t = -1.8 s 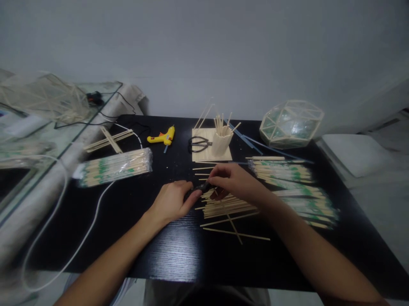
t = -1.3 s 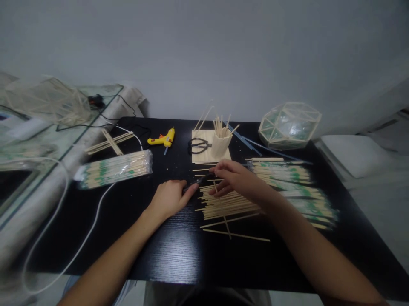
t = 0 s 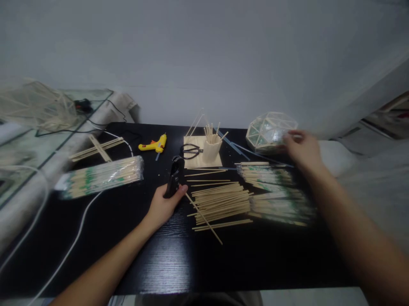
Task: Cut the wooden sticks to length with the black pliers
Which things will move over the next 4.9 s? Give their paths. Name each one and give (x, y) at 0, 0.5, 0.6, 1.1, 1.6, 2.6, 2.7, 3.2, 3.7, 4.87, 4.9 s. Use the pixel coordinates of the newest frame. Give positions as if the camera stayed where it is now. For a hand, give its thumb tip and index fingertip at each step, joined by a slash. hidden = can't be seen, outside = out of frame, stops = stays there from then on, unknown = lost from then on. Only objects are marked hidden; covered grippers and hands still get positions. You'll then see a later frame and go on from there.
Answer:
black pliers: (174, 176) (167, 176) (165, 175) (165, 172) (182, 178) (184, 179) stops
thin wooden stick: (204, 218) (204, 212) (203, 209) (202, 200) hidden hidden hidden hidden hidden hidden hidden
left hand: (186, 186)/(180, 194) (182, 184)/(178, 193) (181, 183)/(177, 194) (180, 181)/(176, 186) (179, 186)/(178, 178) (178, 188)/(178, 181) (177, 188)/(177, 184) (183, 188)/(182, 188) (184, 188)/(185, 185) stops
right hand: (284, 136)/(285, 134) (186, 194)/(186, 192) (183, 193)/(183, 194) (188, 189)/(186, 188) (193, 179)/(192, 174) (193, 178)/(195, 181) (193, 179)/(195, 182) (193, 176)/(195, 178) (193, 177)/(193, 179) stops

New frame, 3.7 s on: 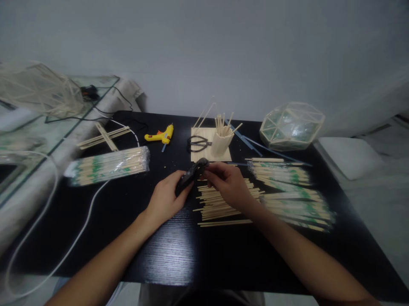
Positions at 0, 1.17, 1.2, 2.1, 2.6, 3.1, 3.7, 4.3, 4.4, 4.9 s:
right hand: (201, 172)/(201, 173) (200, 173)/(200, 176) (200, 173)/(200, 175) (202, 173)/(199, 175) (202, 174)/(204, 184) (202, 174)/(207, 186) (203, 174)/(207, 187) stops

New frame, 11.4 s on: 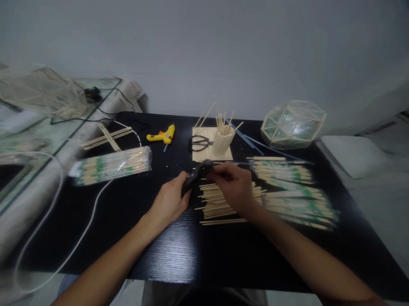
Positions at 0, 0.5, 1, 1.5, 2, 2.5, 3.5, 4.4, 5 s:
black pliers: (196, 174) (196, 174) (195, 176) (172, 170) (169, 168) (149, 162) (139, 156) (133, 159) (138, 159)
left hand: (189, 187)/(188, 188) (190, 186)/(190, 187) (194, 185)/(192, 188) (186, 170)/(186, 176) (185, 169)/(184, 173) (168, 162)/(165, 162) (151, 154)/(153, 155) (144, 153)/(145, 155) (151, 156)/(151, 157)
right hand: (207, 171)/(209, 174) (206, 170)/(211, 175) (204, 173)/(211, 175) (199, 178)/(203, 175) (230, 150)/(230, 143) (219, 167)/(214, 169) (177, 183)/(177, 183) (171, 163)/(170, 164) (205, 156)/(205, 161)

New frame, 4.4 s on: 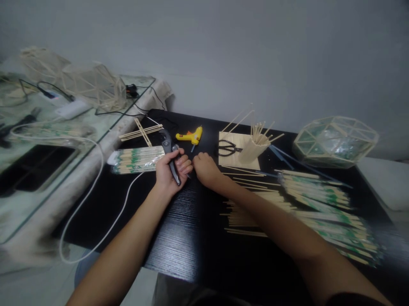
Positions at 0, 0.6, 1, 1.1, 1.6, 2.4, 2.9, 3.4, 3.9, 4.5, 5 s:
black pliers: (170, 156) (175, 157) (184, 160) (186, 160) (188, 161) (200, 164) (201, 166) (199, 163) (218, 178) (222, 183) (223, 183)
thin wooden stick: (247, 187) (247, 187) (247, 187) (247, 187) (247, 187) (247, 187) (247, 186) (300, 195) (265, 187) hidden hidden
left hand: (180, 151)/(180, 153) (186, 155)/(186, 156) (198, 162)/(197, 162) (199, 162)/(197, 163) (201, 164)/(200, 164) (213, 174)/(211, 172) (214, 175)/(213, 173) (213, 174)/(210, 171) (219, 185)/(220, 181) (219, 190)/(223, 183) (220, 190)/(223, 185)
right hand: (196, 164)/(194, 164) (236, 162)/(234, 166) (351, 148)/(350, 155) (352, 147)/(350, 152) (258, 189)/(256, 188) (250, 190)/(250, 190) (251, 183)/(249, 186) (281, 162)/(277, 171) (247, 180)/(241, 177) (244, 184)/(241, 185) (243, 183)/(238, 185)

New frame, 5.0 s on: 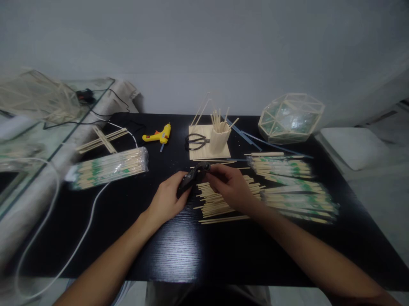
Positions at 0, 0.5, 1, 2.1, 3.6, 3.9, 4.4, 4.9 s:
left hand: (190, 185)/(193, 180) (188, 187)/(188, 187) (186, 188)/(187, 188) (188, 189)/(193, 186) (188, 188)/(191, 186) (189, 190)/(194, 187) (188, 191)/(189, 192) (189, 187)/(188, 190)
right hand: (203, 175)/(201, 177) (203, 175)/(200, 176) (204, 175)/(201, 177) (203, 183)/(208, 193) (204, 179)/(212, 194) (203, 182)/(209, 196) (204, 178)/(206, 190) (200, 178)/(204, 183)

